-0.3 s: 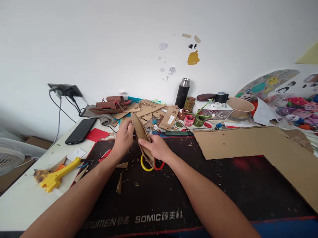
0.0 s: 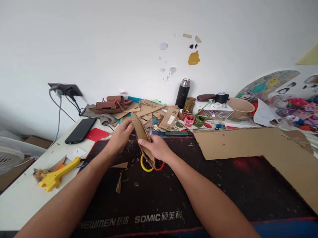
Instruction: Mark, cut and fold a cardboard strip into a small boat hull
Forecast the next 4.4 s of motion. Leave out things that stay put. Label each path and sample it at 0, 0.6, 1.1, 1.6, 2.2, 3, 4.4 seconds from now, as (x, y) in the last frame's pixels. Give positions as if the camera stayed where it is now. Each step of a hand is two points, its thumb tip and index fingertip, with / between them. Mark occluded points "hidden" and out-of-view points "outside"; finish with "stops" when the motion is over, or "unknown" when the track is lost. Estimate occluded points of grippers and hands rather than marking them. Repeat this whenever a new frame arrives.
cardboard boat hull: (145, 139) (145, 139) (145, 138) (145, 139) (145, 140) (139, 132) (137, 137)
flat pointed cardboard piece: (143, 138) (143, 138) (143, 138) (143, 138) (143, 139) (137, 131) (136, 135)
left hand: (138, 124)/(141, 124) (132, 126)/(135, 124) (134, 121)/(139, 119) (140, 123)/(142, 120) (140, 124)/(140, 120) (132, 119)/(131, 116) (132, 120)/(134, 121)

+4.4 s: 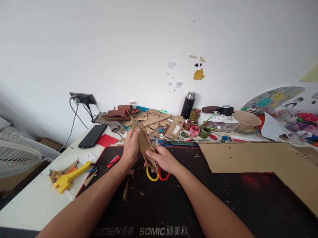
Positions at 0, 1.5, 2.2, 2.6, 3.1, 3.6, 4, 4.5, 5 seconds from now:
cardboard boat hull: (145, 145) (134, 136) (141, 164) (144, 148) (145, 141) (147, 137) (136, 136) stops
flat pointed cardboard piece: (144, 143) (135, 135) (141, 160) (144, 144) (146, 137) (147, 134) (137, 132) stops
left hand: (141, 128)/(142, 129) (128, 125)/(130, 128) (156, 141)/(156, 157) (140, 127)/(155, 133) (125, 122)/(142, 123) (152, 134)/(153, 131) (138, 132)/(138, 127) (139, 135)/(137, 127) (133, 124)/(142, 128)
right hand: (143, 151)/(146, 154) (146, 152)/(144, 152) (160, 133)/(159, 139) (166, 130)/(169, 139) (169, 130)/(172, 138) (171, 130)/(172, 135) (156, 138)/(158, 144) (152, 141)/(155, 151) (151, 143)/(154, 153)

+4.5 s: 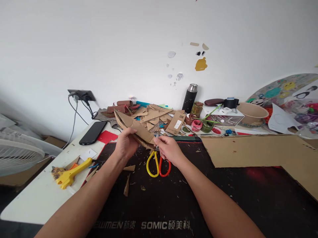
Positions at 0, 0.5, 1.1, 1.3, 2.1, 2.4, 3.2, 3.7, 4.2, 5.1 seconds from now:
cardboard boat hull: (133, 134) (133, 132) (132, 132) (130, 131) (124, 127) (129, 124) (136, 128) (146, 133) (145, 135) (148, 136)
flat pointed cardboard piece: (136, 128) (137, 127) (135, 128) (135, 128) (132, 128) (129, 130) (140, 128) (150, 138) (152, 141) (152, 141)
left hand: (138, 130)/(137, 123) (131, 119)/(141, 123) (122, 119)/(135, 117) (121, 119)/(136, 117) (119, 116)/(135, 114) (131, 119)/(138, 115) (146, 126)/(142, 126) (155, 134)/(154, 132) (149, 130)/(151, 128) (154, 133)/(154, 131)
right hand: (152, 137)/(156, 146) (151, 139)/(155, 148) (150, 141)/(154, 150) (148, 142)/(153, 152) (145, 143)/(148, 152) (146, 142)/(148, 153) (146, 143)/(150, 151) (150, 140)/(156, 144) (151, 137)/(156, 143) (150, 139)/(154, 144)

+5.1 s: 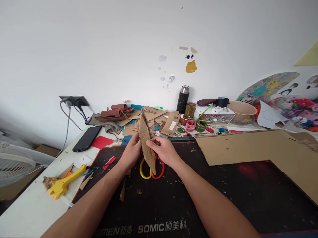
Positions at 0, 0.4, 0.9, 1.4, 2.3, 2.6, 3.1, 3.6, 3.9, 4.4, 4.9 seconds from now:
cardboard boat hull: (142, 139) (142, 137) (143, 137) (142, 139) (146, 138) (146, 137) (138, 136) (137, 136) (136, 136) (134, 134) (133, 135)
flat pointed cardboard piece: (147, 143) (148, 144) (148, 144) (148, 144) (149, 143) (148, 144) (142, 138) stops
left hand: (148, 136)/(149, 134) (148, 137)/(149, 136) (145, 137)/(147, 138) (144, 137)/(148, 137) (151, 139)/(151, 138) (151, 139)/(149, 139) (145, 133)/(144, 132) (141, 132)/(141, 131) (141, 133)/(142, 135) (135, 129)/(141, 132) (134, 130)/(143, 135)
right hand: (144, 142)/(149, 146) (144, 141)/(150, 146) (144, 141)/(151, 147) (145, 139)/(152, 146) (145, 141)/(152, 147) (146, 141)/(153, 148) (145, 143)/(149, 148) (146, 146)/(149, 152) stops

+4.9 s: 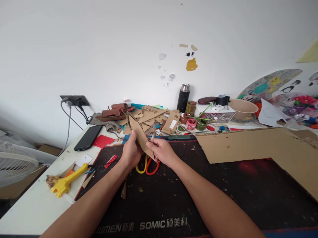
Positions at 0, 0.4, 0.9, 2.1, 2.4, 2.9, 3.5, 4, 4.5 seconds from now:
cardboard boat hull: (134, 134) (137, 133) (134, 132) (137, 133) (138, 133) (140, 134) (140, 134) (140, 133) (150, 137)
flat pointed cardboard piece: (141, 138) (144, 135) (139, 134) (142, 135) (142, 135) (143, 136) (143, 137) (145, 137) (155, 141)
left hand: (134, 128)/(144, 134) (144, 131)/(145, 134) (144, 130)/(144, 133) (144, 130)/(146, 133) (141, 130)/(144, 134) (143, 130)/(147, 134) (143, 132)/(149, 135) (143, 132)/(147, 135) (153, 133)/(156, 133)
right hand: (146, 143)/(150, 149) (145, 144)/(151, 151) (144, 142)/(148, 150) (150, 142)/(151, 143) (149, 141)/(151, 144) (150, 140)/(153, 145) (149, 140)/(153, 145) (151, 141)/(153, 143) (154, 133)/(155, 132)

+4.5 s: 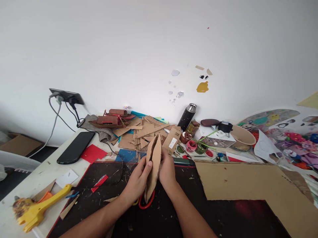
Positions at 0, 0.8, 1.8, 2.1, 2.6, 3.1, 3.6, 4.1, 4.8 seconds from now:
cardboard boat hull: (150, 163) (141, 160) (146, 159) (145, 158) (141, 156) (140, 158) (140, 159) (138, 157) (148, 165)
flat pointed cardboard piece: (154, 167) (154, 167) (154, 177) (156, 179) (151, 181) (153, 187) (150, 181) (157, 170) (155, 177)
left hand: (154, 161)/(156, 157) (148, 155)/(146, 155) (157, 163)/(149, 153) (155, 162)/(148, 154) (150, 158)/(144, 155) (148, 156)/(142, 155) (148, 155)/(146, 154) (147, 155)/(142, 151) (153, 163)/(153, 154)
right hand: (153, 156)/(154, 154) (159, 151)/(155, 157) (151, 156)/(152, 160) (153, 156)/(151, 166) (155, 155)/(155, 165) (141, 169)/(147, 165) (148, 162)/(152, 157) (157, 155)/(157, 153) (154, 155)/(156, 157)

